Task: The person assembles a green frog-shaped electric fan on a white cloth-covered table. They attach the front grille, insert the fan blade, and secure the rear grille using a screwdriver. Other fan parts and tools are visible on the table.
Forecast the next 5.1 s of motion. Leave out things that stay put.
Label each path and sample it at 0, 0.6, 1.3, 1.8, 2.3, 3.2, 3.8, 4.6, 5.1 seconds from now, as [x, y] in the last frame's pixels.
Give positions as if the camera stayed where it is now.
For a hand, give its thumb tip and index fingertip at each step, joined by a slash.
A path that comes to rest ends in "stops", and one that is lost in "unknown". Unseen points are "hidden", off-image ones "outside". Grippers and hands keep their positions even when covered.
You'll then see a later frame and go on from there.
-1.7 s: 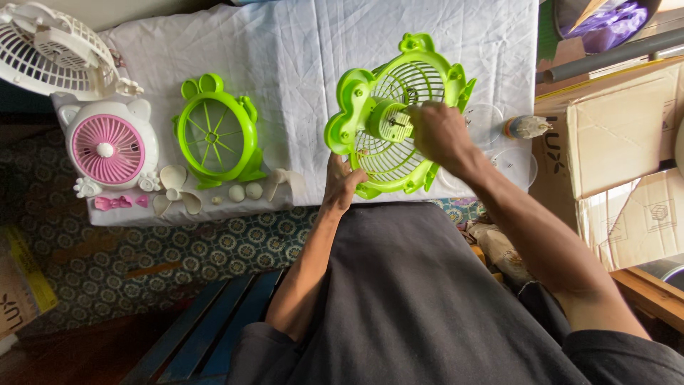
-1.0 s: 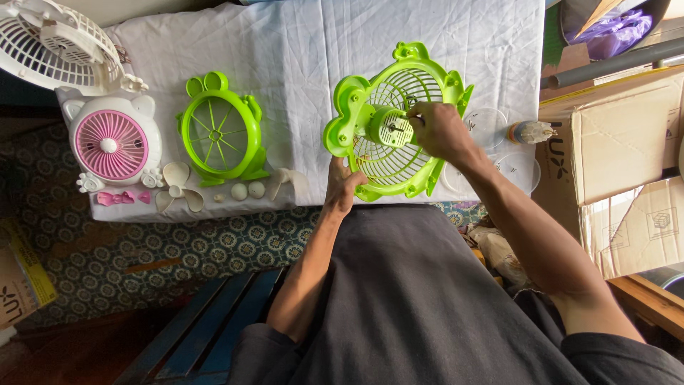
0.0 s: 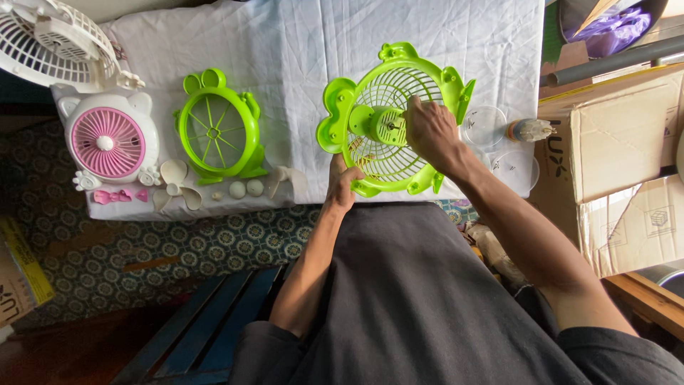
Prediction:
green frog fan rear housing with motor: [394, 124] [390, 122] [379, 122] stops
small screwdriver: [404, 114] [402, 114] [402, 113] [394, 107] [389, 104] [392, 102] stops
left hand: [358, 173]/[361, 145] [354, 171]/[353, 136] [348, 169]/[344, 136] [345, 166]/[343, 133] [349, 167]/[346, 135] [346, 164]/[349, 132] [347, 163]/[349, 131] [343, 146]/[347, 140] [342, 148]/[343, 136]
right hand: [413, 113]/[416, 125] [408, 110]/[412, 116] [390, 113]/[402, 103] [384, 108]/[388, 94] [387, 106]/[382, 92] [389, 99]/[389, 85] [394, 104]/[398, 88] [394, 105]/[389, 94] [397, 105]/[394, 90]

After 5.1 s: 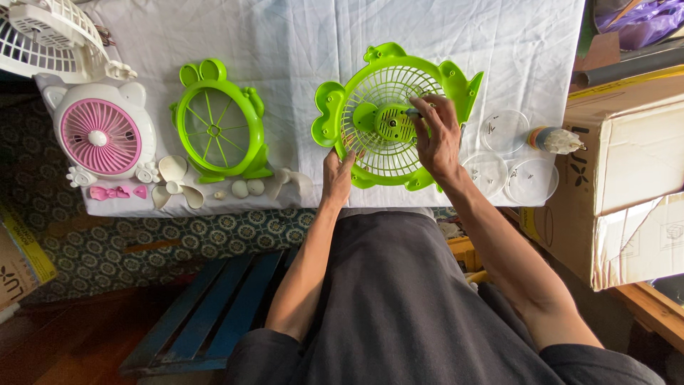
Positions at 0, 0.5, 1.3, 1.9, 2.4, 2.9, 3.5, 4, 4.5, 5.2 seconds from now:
right hand: [415, 114]/[413, 99] [412, 116]/[416, 99] [419, 113]/[419, 105] [421, 108]/[418, 98] [416, 110]/[415, 99] [414, 109]/[412, 96] [416, 106]/[414, 99] [402, 112]/[411, 110] [400, 115]/[416, 105] [402, 107]/[420, 99]

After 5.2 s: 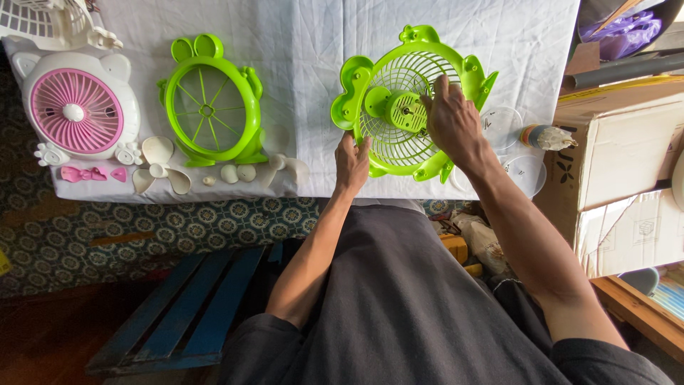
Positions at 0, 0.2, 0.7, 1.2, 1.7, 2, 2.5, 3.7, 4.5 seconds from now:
right hand: [422, 96]/[441, 89] [429, 98]/[433, 84] [430, 103]/[441, 96] [436, 101]/[442, 107] [430, 101]/[432, 104] [434, 102]/[439, 108] [434, 104]/[441, 104] [434, 100]/[437, 87] [433, 95]/[445, 86]

